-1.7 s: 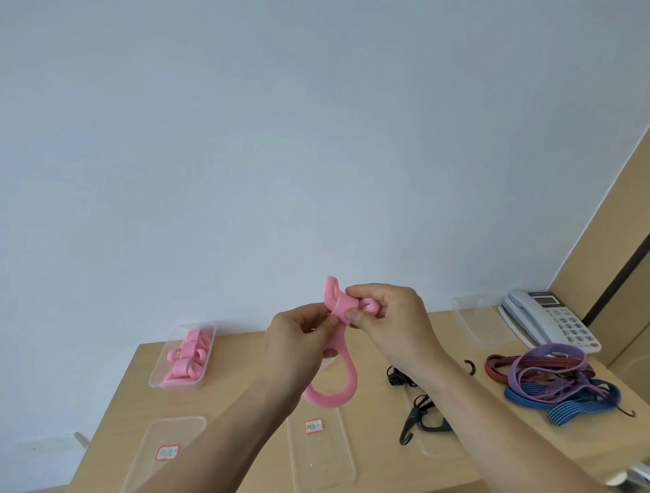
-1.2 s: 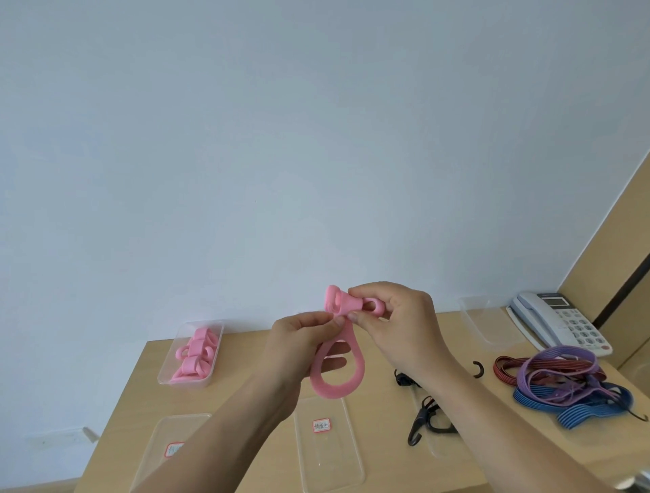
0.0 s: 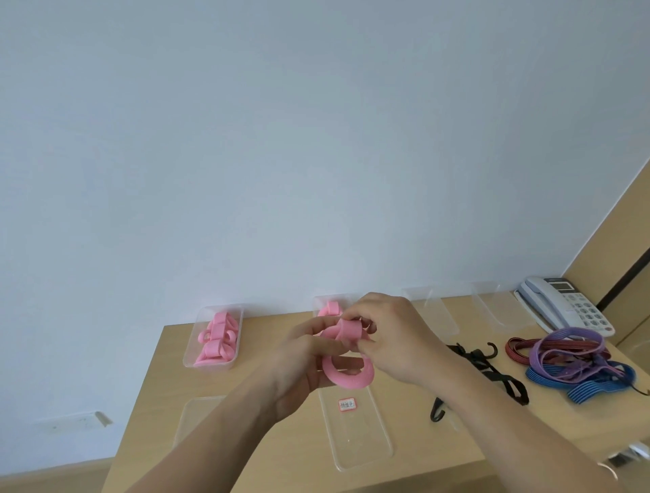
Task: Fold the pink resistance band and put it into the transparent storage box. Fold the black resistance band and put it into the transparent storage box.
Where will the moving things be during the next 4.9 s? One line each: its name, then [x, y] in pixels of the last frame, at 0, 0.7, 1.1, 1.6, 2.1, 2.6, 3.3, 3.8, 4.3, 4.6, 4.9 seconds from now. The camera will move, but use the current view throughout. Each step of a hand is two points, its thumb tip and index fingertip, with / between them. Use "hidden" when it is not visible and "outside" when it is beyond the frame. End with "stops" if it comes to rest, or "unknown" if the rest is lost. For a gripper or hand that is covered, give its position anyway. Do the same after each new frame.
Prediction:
pink resistance band: [347, 346] [320, 363] [336, 329] stops
black strap with hooks: [493, 388] [493, 388] [493, 388] [493, 388] [493, 388] [493, 388] [493, 388] [520, 361] [526, 324] [514, 322] [498, 316]
left hand: [350, 351]/[358, 331] [326, 373]/[329, 354] [334, 333]/[327, 325] [313, 343]/[313, 330] [316, 332]/[313, 323] [346, 381]/[343, 356] [430, 417]/[412, 385] [509, 349]/[504, 331] [539, 294]/[550, 305] [545, 288]/[548, 292] [514, 272]/[534, 296]
right hand: [351, 344]/[339, 327] [322, 396]/[319, 357] [341, 348]/[340, 330] [343, 335]/[340, 332] [340, 337]/[332, 329] [385, 418]/[394, 378] [448, 399]/[436, 395] [507, 310]/[507, 303] [576, 256]/[564, 239] [578, 227]/[577, 209] [554, 229]/[562, 208]

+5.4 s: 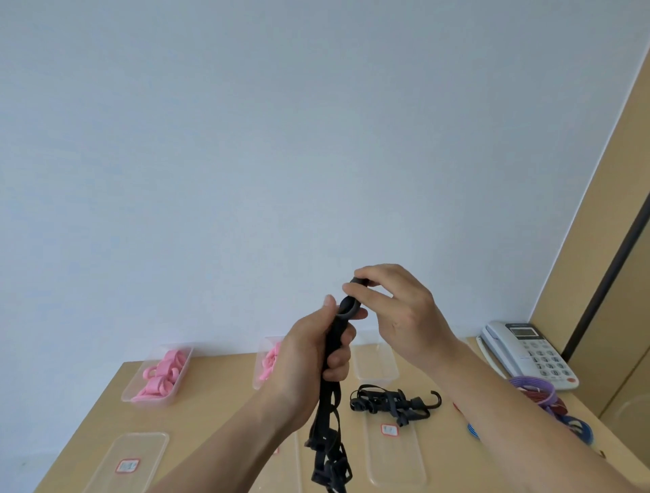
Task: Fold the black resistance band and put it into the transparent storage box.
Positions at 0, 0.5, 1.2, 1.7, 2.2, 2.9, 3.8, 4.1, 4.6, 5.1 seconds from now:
black strap with hooks: [331, 371] [333, 359] [336, 363] [338, 369] [342, 351] [335, 332] [342, 366] [348, 386] [325, 404] [324, 397]
left hand: [332, 299]/[366, 317] [334, 303]/[359, 327] [325, 295]/[356, 315] [344, 300]/[364, 329] [338, 318]/[363, 333] [318, 295]/[331, 312] [362, 339]/[362, 340] [371, 403]/[380, 373] [335, 418]/[346, 363] [353, 440]/[334, 364]
right hand: [393, 287]/[356, 278] [351, 285]/[353, 262] [334, 326]/[332, 312] [343, 309]/[334, 310] [358, 282]/[353, 272] [322, 371]/[338, 309] [344, 385]/[352, 349] [359, 397]/[358, 363] [342, 391]/[330, 376] [326, 398]/[317, 391]

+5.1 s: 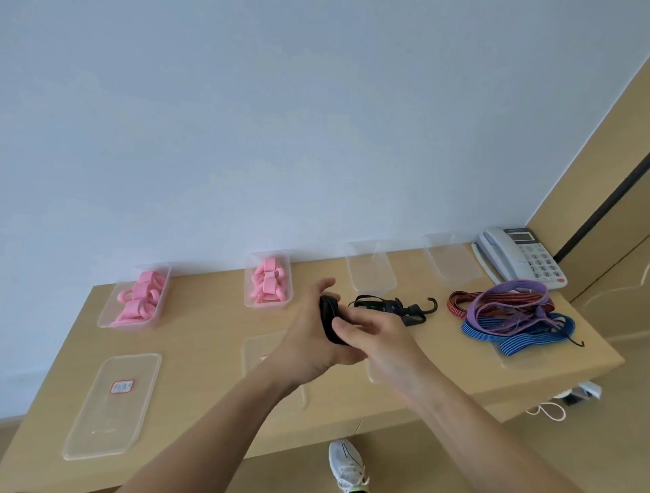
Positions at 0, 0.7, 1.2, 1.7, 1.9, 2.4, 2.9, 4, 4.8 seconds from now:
black strap with hooks: [331, 318] [363, 282] [367, 273] [372, 287] [370, 286] [370, 276] stops
black strap with hooks: [394, 309] [394, 309] [394, 309] [394, 309] [394, 309] [394, 309] [397, 304] [566, 312] [622, 335]
left hand: [366, 360]/[339, 282] [368, 260]/[365, 245] [370, 262]/[364, 248] [378, 275]/[372, 262] [374, 273]/[369, 267] [376, 269]/[373, 250] [380, 289]/[382, 272] [630, 199]/[591, 212] outside/[644, 233]
right hand: [335, 321]/[323, 313] [370, 258]/[365, 250] [387, 258]/[372, 250] [394, 272]/[386, 261] [394, 273]/[387, 258] [421, 289]/[421, 286] [425, 299]/[422, 297] outside outside

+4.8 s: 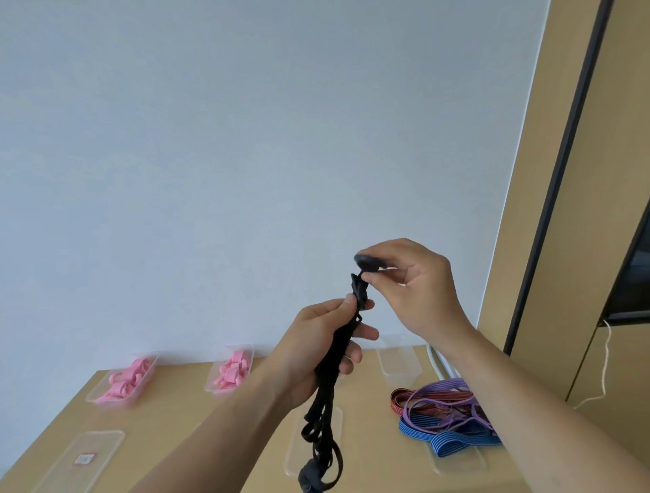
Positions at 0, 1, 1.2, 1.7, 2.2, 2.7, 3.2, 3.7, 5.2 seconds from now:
black strap with hooks: [333, 366] [329, 367] [325, 366] [319, 355] [311, 344] [309, 338] [325, 361] [315, 339] [308, 371]
left hand: [355, 297]/[372, 312] [339, 307]/[357, 321] [326, 307]/[349, 332] [307, 284]/[333, 295] [286, 288]/[298, 294] [310, 325]/[319, 320] [333, 393]/[339, 375] [311, 335]/[332, 327] [307, 377]/[305, 342]
right hand: [367, 274]/[360, 256] [351, 272]/[345, 278] [344, 280]/[341, 273] [331, 322]/[313, 299] [292, 375]/[302, 325] [322, 339]/[319, 336] [318, 353]/[331, 332] [333, 338]/[328, 322] [301, 360]/[301, 351]

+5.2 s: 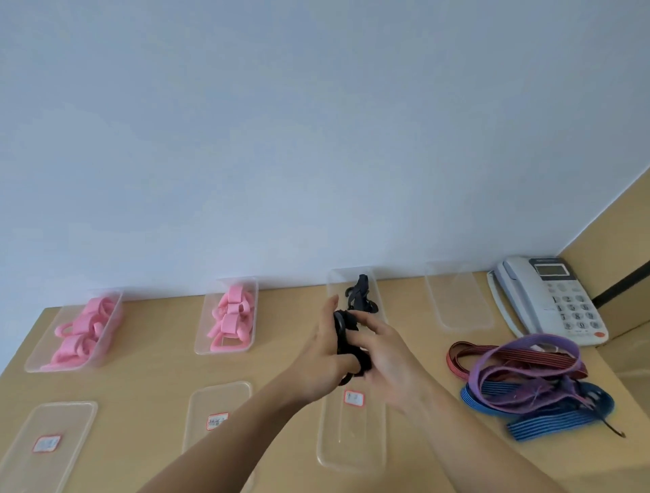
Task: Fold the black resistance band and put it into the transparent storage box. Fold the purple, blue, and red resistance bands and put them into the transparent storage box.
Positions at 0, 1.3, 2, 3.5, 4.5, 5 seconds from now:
black strap with hooks: [349, 346] [349, 292] [337, 306] stops
purple striped elastic strap: [526, 373] [526, 373] [526, 373] [611, 331] hidden hidden
left hand: [353, 367]/[341, 298] [376, 292]/[355, 280] [394, 313]/[386, 295] [607, 312]/[600, 307] unknown
right hand: [340, 335]/[336, 316] [385, 309]/[379, 316] [438, 345]/[433, 328] outside unknown

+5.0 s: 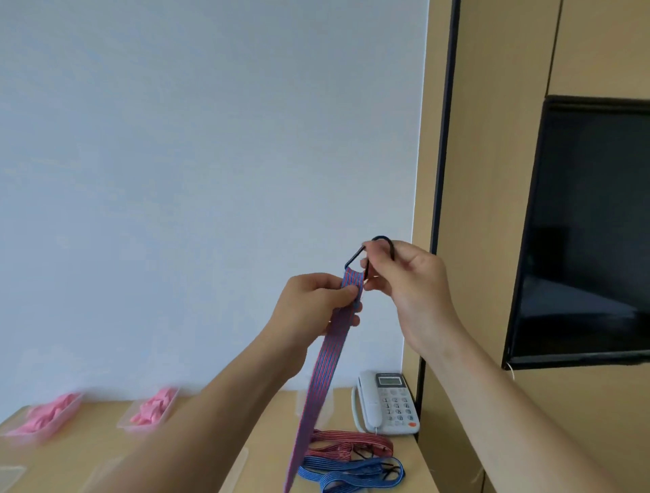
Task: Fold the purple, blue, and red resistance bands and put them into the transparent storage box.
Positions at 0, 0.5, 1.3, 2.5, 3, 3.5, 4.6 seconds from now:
purple striped elastic strap: [333, 341] [365, 348] [367, 371] [380, 379] [380, 368] [380, 375] [371, 376]
left hand: [352, 292]/[357, 298] [353, 298]/[374, 293] [370, 334]/[380, 333] [373, 353]/[379, 340] [380, 357]/[380, 346] [364, 351]/[374, 356] [366, 350]/[361, 342]
right hand: [367, 246]/[361, 258] [354, 311]/[363, 268] [378, 304]/[378, 298] [380, 350]/[381, 315] [388, 323]/[386, 317] [385, 364]/[382, 326] [381, 348]/[372, 328]

